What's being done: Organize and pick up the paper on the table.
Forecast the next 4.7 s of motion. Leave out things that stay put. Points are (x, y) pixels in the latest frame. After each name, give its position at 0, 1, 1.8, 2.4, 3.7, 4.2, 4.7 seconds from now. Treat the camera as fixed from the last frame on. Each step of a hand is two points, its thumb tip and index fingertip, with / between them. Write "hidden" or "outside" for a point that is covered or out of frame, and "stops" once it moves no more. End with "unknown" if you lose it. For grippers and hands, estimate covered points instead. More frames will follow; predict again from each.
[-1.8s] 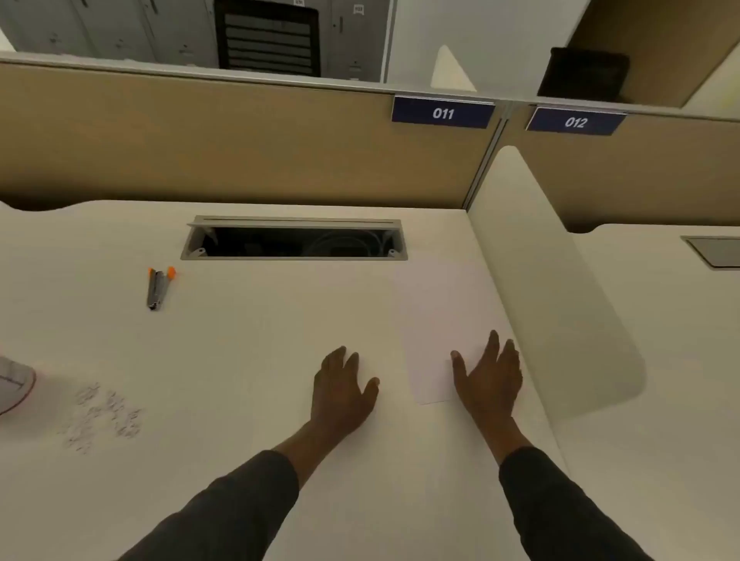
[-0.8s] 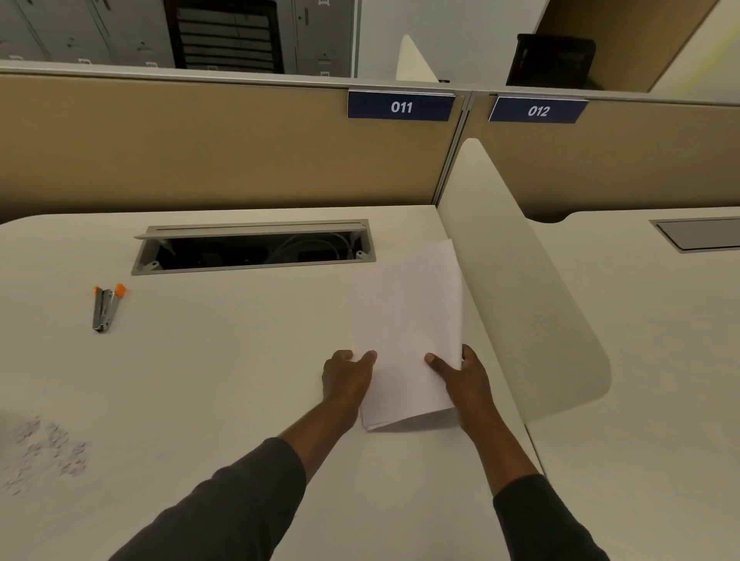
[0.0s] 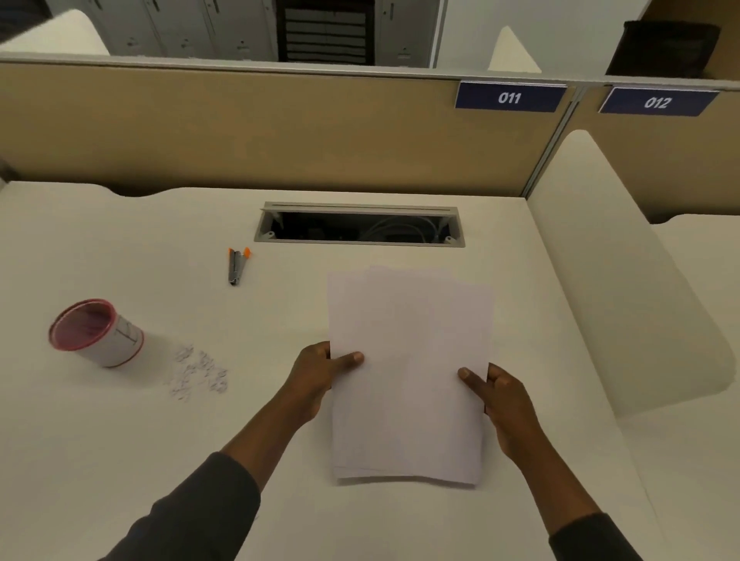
stack of white paper sheets: (409, 376) (377, 388) (355, 318) (355, 329) (356, 315) (364, 290) (362, 286)
left hand: (366, 357)/(361, 350) (324, 370)/(322, 358) (288, 335)/(285, 318) (293, 327)/(279, 299) (299, 287)/(274, 244) (308, 305)/(307, 287) (318, 314)/(311, 296)
right hand: (461, 370)/(459, 362) (411, 372)/(414, 353) (405, 344)/(405, 313) (403, 330)/(404, 308) (407, 333)/(408, 308) (403, 322)/(411, 298) (393, 326)/(396, 306)

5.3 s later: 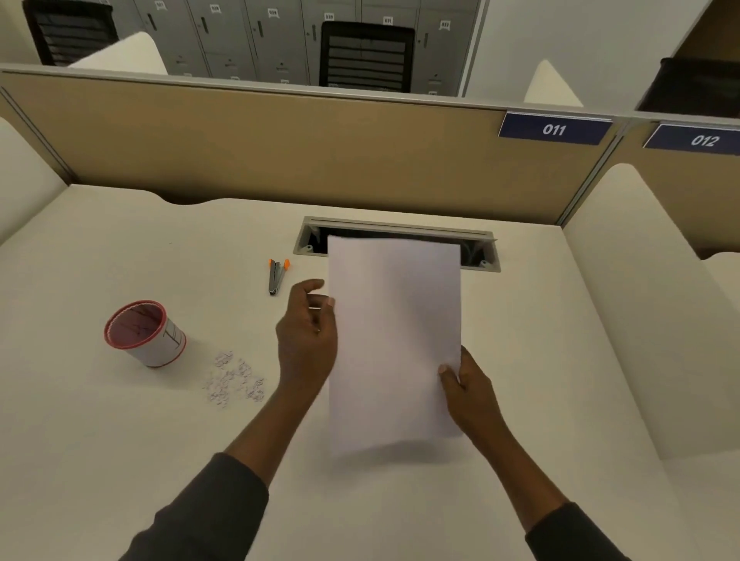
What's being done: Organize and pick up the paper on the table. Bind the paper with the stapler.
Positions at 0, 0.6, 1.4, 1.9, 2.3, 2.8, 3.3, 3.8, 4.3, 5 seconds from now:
stack of white paper sheets: (394, 344) (375, 392) (361, 409) (353, 404) (367, 400) (372, 439) (371, 448) (359, 469) (349, 481) (347, 491)
gray and orange stapler: (276, 276) (276, 276) (276, 276) (275, 272) (323, 266) (360, 326) (374, 335) (378, 345) (368, 362) (359, 370)
left hand: (325, 299)/(321, 284) (294, 314)/(286, 294) (302, 377)/(309, 386) (312, 389)/(317, 396) (310, 395)/(313, 405) (317, 394)/(322, 405) (325, 369)/(332, 378) (328, 378)/(335, 387) (323, 386)/(326, 400) (322, 386)/(325, 401)
right hand: (446, 364)/(445, 338) (426, 396)/(416, 370) (297, 281)/(313, 278) (272, 275)/(284, 261) (310, 268)/(304, 269) (346, 341)/(348, 336) (356, 350)/(361, 335) (361, 374)/(364, 334) (351, 394)/(350, 352) (348, 399)/(348, 359)

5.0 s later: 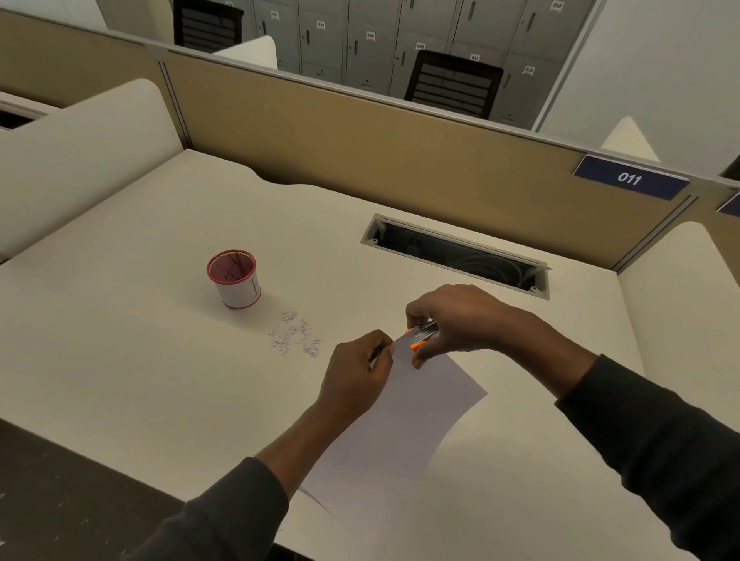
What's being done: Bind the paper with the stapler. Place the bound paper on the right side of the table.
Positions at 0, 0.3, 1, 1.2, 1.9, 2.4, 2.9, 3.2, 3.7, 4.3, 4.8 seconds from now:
stack of white paper sheets: (393, 435) (393, 435) (395, 436) (402, 435) (397, 426) (395, 422) (398, 407) (396, 404) (402, 405) (455, 355) (485, 372)
gray and orange stapler: (425, 334) (423, 336) (423, 337) (422, 336) (453, 307) (398, 296) (353, 272) (348, 260) stops
left hand: (386, 345)/(387, 357) (386, 346)/(389, 356) (386, 345)/(389, 355) (388, 347)/(391, 357) (367, 345)/(374, 356) (358, 348)/(363, 359) (359, 367)/(362, 369) (359, 366)/(361, 365) (360, 343)/(362, 355) (476, 337)/(485, 325) (448, 300)/(446, 312)
right hand: (410, 358)/(413, 327) (407, 358)/(411, 327) (408, 358)/(410, 330) (408, 355)/(416, 332) (441, 292)/(435, 306) (385, 287)/(404, 289) (344, 265)/(370, 263) (336, 250)/(361, 251) (412, 261)/(411, 268) (487, 332)/(472, 318) (578, 339)/(552, 340)

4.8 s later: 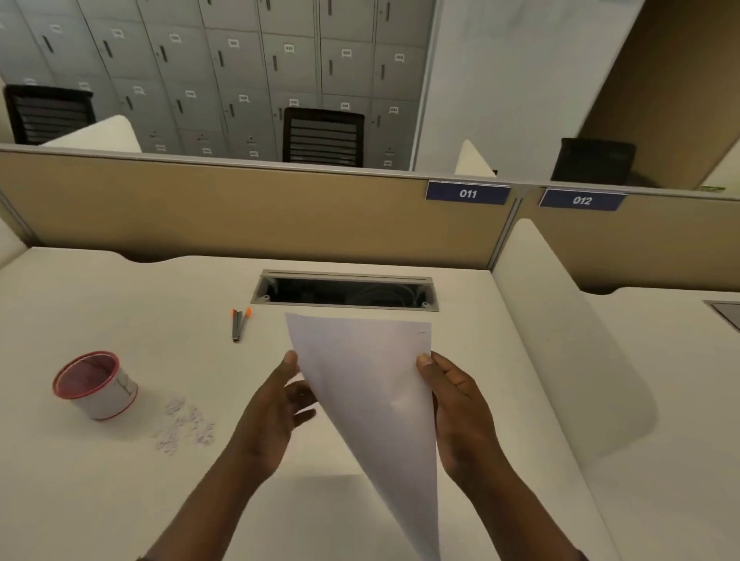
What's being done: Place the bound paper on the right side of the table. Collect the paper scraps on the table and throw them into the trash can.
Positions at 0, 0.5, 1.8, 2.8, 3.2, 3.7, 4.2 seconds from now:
stack of white paper sheets: (382, 405) (367, 397) (470, 410) (478, 399) (501, 395) (501, 395) hidden
left hand: (301, 355)/(318, 361) (320, 372)/(322, 365) (442, 388)/(438, 379) (470, 411)/(454, 371) (366, 451)/(353, 415) (105, 489)/(77, 476) (98, 468)/(81, 442)
right hand: (421, 359)/(401, 366) (452, 351)/(447, 341) (537, 416)/(539, 385) (517, 415)/(535, 392) (394, 454)/(413, 414) (193, 474)/(241, 415) (167, 422)/(202, 372)

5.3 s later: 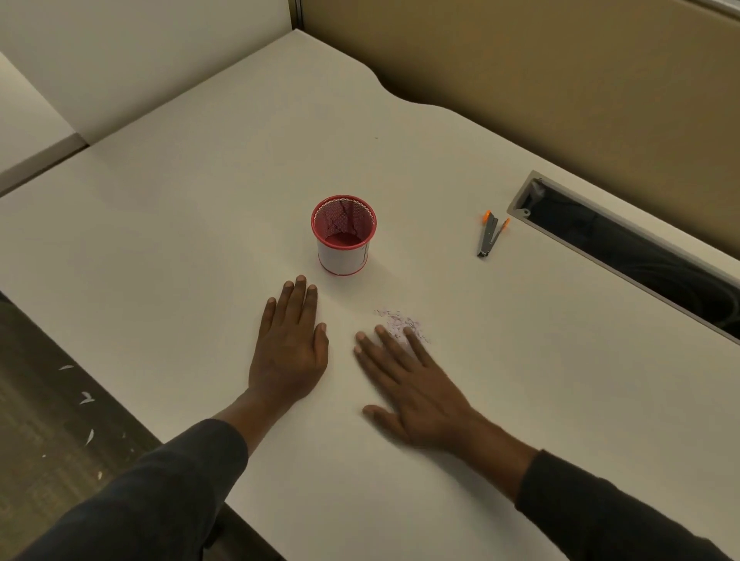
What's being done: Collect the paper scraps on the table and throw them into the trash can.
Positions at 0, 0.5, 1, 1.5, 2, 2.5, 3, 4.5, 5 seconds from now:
pinch of paper scraps: hidden hidden hidden hidden (417, 330) (386, 244) (343, 223) (344, 230) (340, 238)
right hand: (368, 402)/(364, 345) (371, 448)/(435, 390) (388, 348)/(400, 300) (430, 365)/(407, 342) (417, 327)/(415, 319) (386, 243)/(382, 237) (346, 214)/(340, 210) (343, 210)/(333, 206) (345, 211)/(324, 208)

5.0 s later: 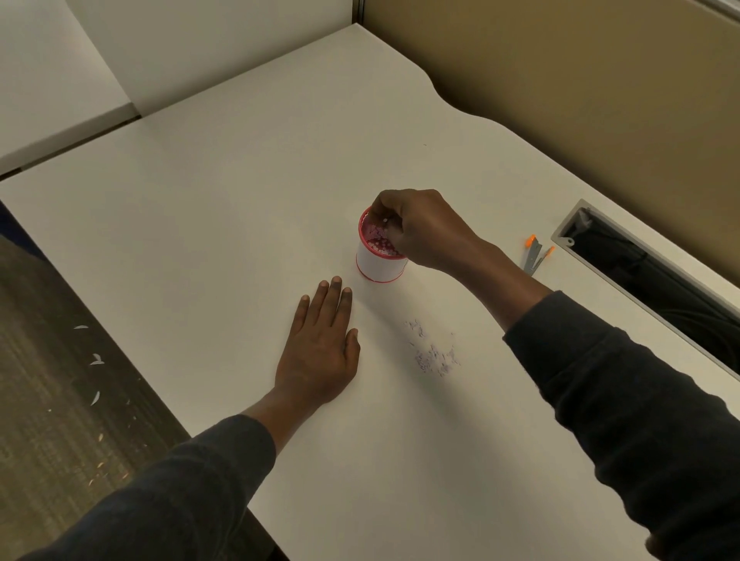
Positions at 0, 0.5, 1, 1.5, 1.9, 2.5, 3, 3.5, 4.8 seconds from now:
right hand: (397, 220)/(375, 214) (395, 215)/(374, 210) (398, 223)/(377, 208) (404, 221)/(376, 209) (383, 200)/(381, 198) (370, 207)/(376, 196) (425, 389)/(481, 344) (393, 414)/(456, 369) (436, 350)/(423, 342)

